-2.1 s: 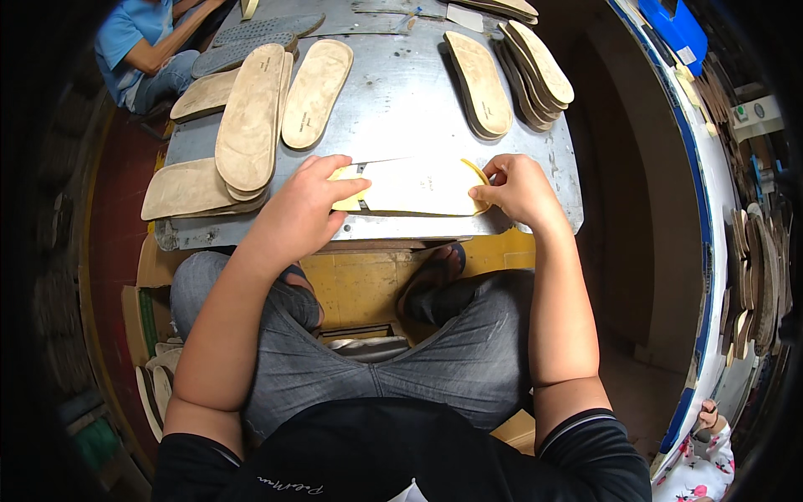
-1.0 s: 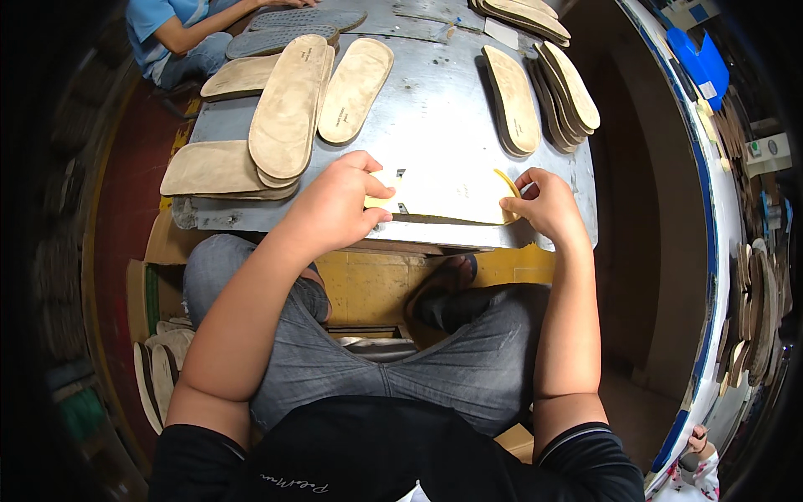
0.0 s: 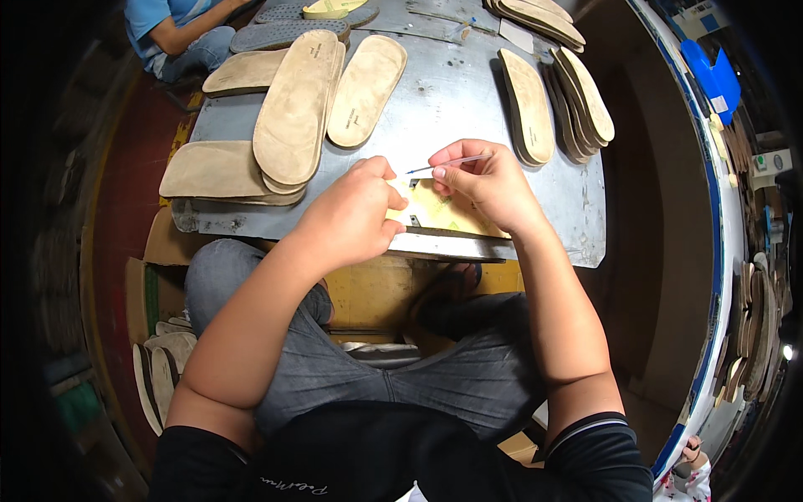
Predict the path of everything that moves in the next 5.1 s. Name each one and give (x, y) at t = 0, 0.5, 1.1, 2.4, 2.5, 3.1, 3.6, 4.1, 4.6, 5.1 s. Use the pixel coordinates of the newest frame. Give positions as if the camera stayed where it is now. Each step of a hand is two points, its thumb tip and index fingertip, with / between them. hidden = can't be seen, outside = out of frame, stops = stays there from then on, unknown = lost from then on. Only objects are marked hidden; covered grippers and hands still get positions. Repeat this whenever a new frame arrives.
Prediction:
yellow insole-shaped template: (449, 211) (442, 213) (439, 212) (436, 217) (436, 215) (436, 212) (507, 207) stops
thin pen refill: (447, 163) (426, 169) (427, 155) (427, 150) (426, 148) (440, 150) (418, 191) (421, 184) stops
right hand: (431, 172)/(429, 167) (423, 168)/(424, 169) (417, 167)/(420, 165) (414, 166)/(418, 165) (414, 165)/(418, 163) (424, 173)/(425, 171) (412, 212)/(415, 211) (412, 213)/(416, 210) (414, 209)/(413, 205) (414, 199)/(415, 200)

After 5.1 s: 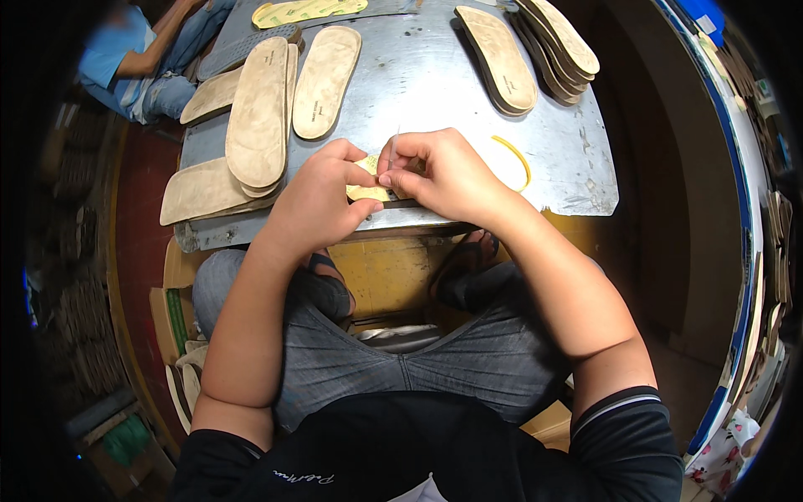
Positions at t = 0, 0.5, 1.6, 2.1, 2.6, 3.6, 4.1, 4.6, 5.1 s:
yellow insole-shaped template: (492, 158) (420, 166) (551, 17) (575, 16) (575, 11) (405, 164) (423, 162) (430, 167) (427, 170)
thin pen refill: (393, 153) (459, 168) (593, 75) (599, 78) (599, 76) (444, 168) (521, 150) (516, 154) (512, 154)
tan sole with gray tread: hidden (423, 193) (323, 62) (327, 72) stops
tan sole with gray tread: (498, 58) (498, 58) (498, 58) (507, 56) (487, 72) (403, 196) (424, 195) (433, 198) (425, 199)
left hand: (375, 209)/(377, 183) (372, 193)/(385, 127) (313, 79)/(288, 63) (500, 97)/(468, 73) (464, 89)/(459, 80) (358, 213)/(337, 144) (363, 207)/(368, 166) (364, 207)/(373, 164) (367, 207)/(363, 173)
right hand: (390, 175)/(391, 176) (460, 196)/(453, 143) (564, 61)/(575, 68) (567, 57)/(585, 68) (567, 52)/(585, 63) (442, 201)/(427, 147) (503, 171)/(515, 145) (497, 180)/(509, 153) (496, 180)/(508, 151)

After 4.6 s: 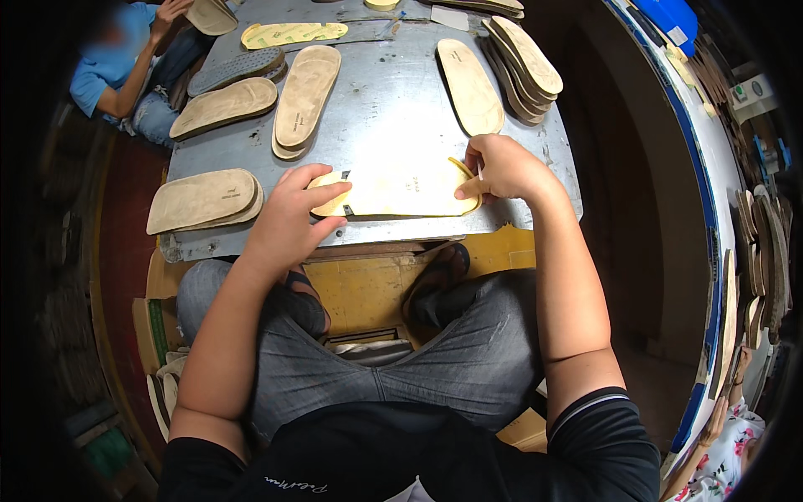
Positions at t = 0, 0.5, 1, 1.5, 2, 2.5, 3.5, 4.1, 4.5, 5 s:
yellow insole-shaped template: (399, 187) (396, 190) (396, 194) (411, 192) (395, 201) (393, 203) (392, 206) (392, 203) (458, 182) (462, 181)
thin pen refill: (481, 173) (478, 173) (481, 173) (462, 116) (382, 156) (375, 148) (372, 145) (375, 140) (380, 173) (372, 184)
left hand: (337, 225)/(345, 184) (340, 225)/(337, 193) (339, 229)/(343, 194) (354, 226)/(358, 199) (354, 227)/(359, 200) stops
right hand: (462, 199)/(474, 173) (462, 199)/(474, 171) (466, 198)/(474, 170) (447, 123)/(439, 122) (372, 165)/(374, 170) (362, 163)/(365, 166) (361, 159)/(363, 162) (363, 157)/(365, 161) (369, 199)/(368, 201) (371, 205)/(365, 206)

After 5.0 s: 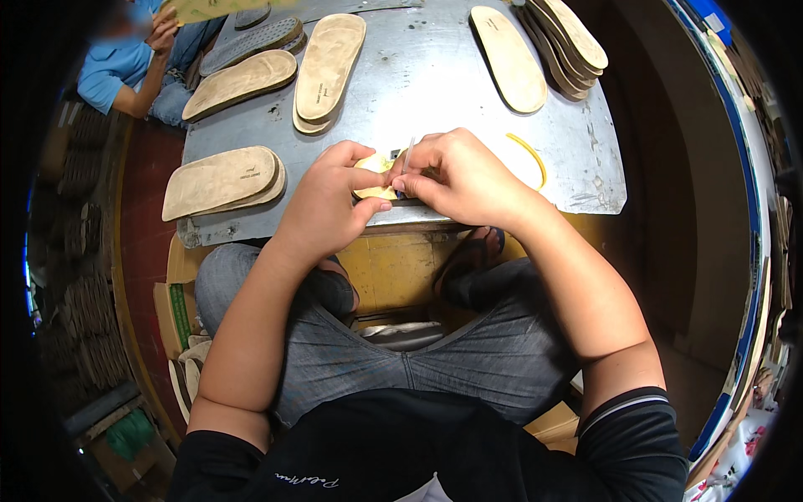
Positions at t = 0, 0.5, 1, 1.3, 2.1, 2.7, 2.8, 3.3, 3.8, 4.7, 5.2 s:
yellow insole-shaped template: (504, 158) (503, 158) (504, 156) (427, 182) (516, 75) (536, 46) (537, 49) (534, 42) (566, 20) (534, 11) (420, 153)
thin pen refill: (406, 159) (408, 158) (404, 158) (422, 143) (565, 107) (572, 87) (571, 91) (568, 81) (589, 69) (572, 69) (447, 148)
tan sole with gray tread: hidden hidden hidden (434, 200) (452, 175) (320, 52) (324, 62) stops
tan sole with gray tread: (509, 59) (509, 59) (509, 59) (509, 59) (509, 59) (509, 59) (509, 59) (509, 59) (514, 61) (418, 151) (388, 188)
left hand: (386, 209)/(388, 182) (384, 206)/(384, 180) (385, 208)/(387, 181) (383, 206)/(388, 172) (411, 231)/(420, 152) (310, 80)/(312, 75) (322, 92)/(311, 80) (325, 117)/(293, 96) (486, 82)/(490, 40) (386, 149)/(407, 114) (339, 218)/(327, 131)
right hand: (405, 182)/(399, 183) (403, 182)/(403, 183) (402, 180)/(402, 182) (415, 157)/(411, 160) (537, 118)/(562, 102) (542, 88)/(568, 85) (542, 89)/(568, 86) (541, 81)/(565, 79) (560, 57)/(587, 61) (537, 63)/(561, 59) (447, 163)/(448, 137)

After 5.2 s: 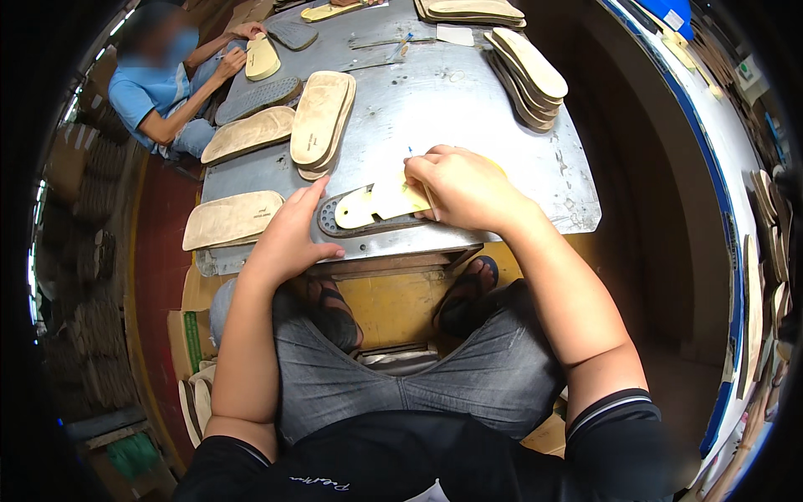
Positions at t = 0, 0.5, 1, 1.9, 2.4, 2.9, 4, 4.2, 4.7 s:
yellow insole-shaped template: (401, 195) (398, 207) (404, 190) (423, 181) (424, 192) (422, 194) (409, 217) stops
thin pen refill: (424, 188) hidden hidden hidden hidden hidden (387, 182) (394, 164) (392, 156)
tan sole with gray tread: (376, 226) (373, 186) (405, 216) (425, 206) (425, 220) (423, 222) (408, 230) stops
left hand: (337, 254)/(325, 179) (345, 251)/(345, 184) (353, 237)/(357, 199) (366, 227)/(372, 194) (374, 235)/(377, 203) (378, 237)/(379, 202) (375, 241)/(377, 214) (375, 239)/(378, 213) unknown
right hand: (425, 201)/(424, 178) (415, 198)/(406, 162) (468, 167)/(474, 154) (477, 147)/(483, 143) (485, 173)/(492, 158) (473, 183)/(486, 161) (381, 189)/(383, 193) (376, 177)/(378, 180) (379, 177)/(384, 181)

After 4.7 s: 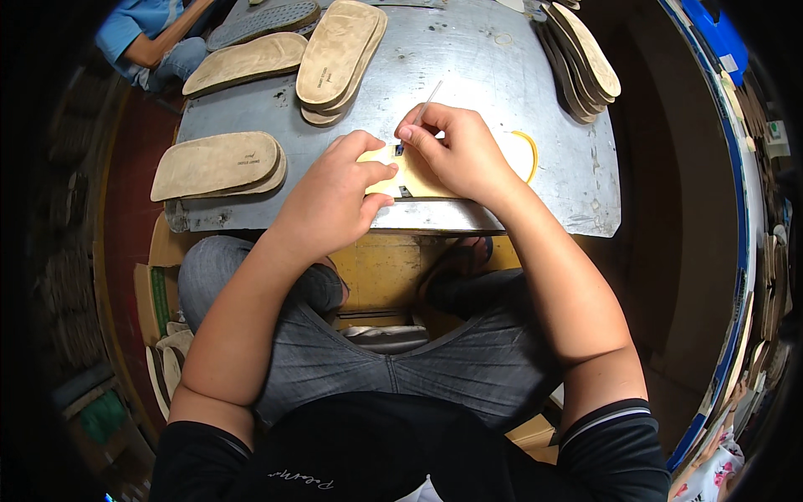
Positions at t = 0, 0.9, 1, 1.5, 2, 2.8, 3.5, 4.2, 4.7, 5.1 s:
yellow insole-shaped template: (431, 182) (429, 180) (429, 180) (428, 180) (499, 154) (498, 153) (446, 169) (441, 160) (536, 98) (520, 96)
thin pen refill: (422, 110) (421, 109) (418, 109) (417, 111) (418, 158) (415, 161) (466, 115) (546, 126) hidden hidden
tan sole with gray tread: (434, 201) (433, 199) (433, 199) (433, 198) hidden hidden (442, 197) (440, 196) (449, 167) (439, 164)
right hand: (402, 131)/(405, 136) (400, 125)/(403, 129) (399, 128)/(400, 131) (398, 124)/(399, 126) (406, 180)/(419, 186) (406, 180)/(409, 184) (452, 124)/(445, 120) (525, 137)/(531, 123) (595, 120)/(596, 116) (546, 80)/(535, 95)

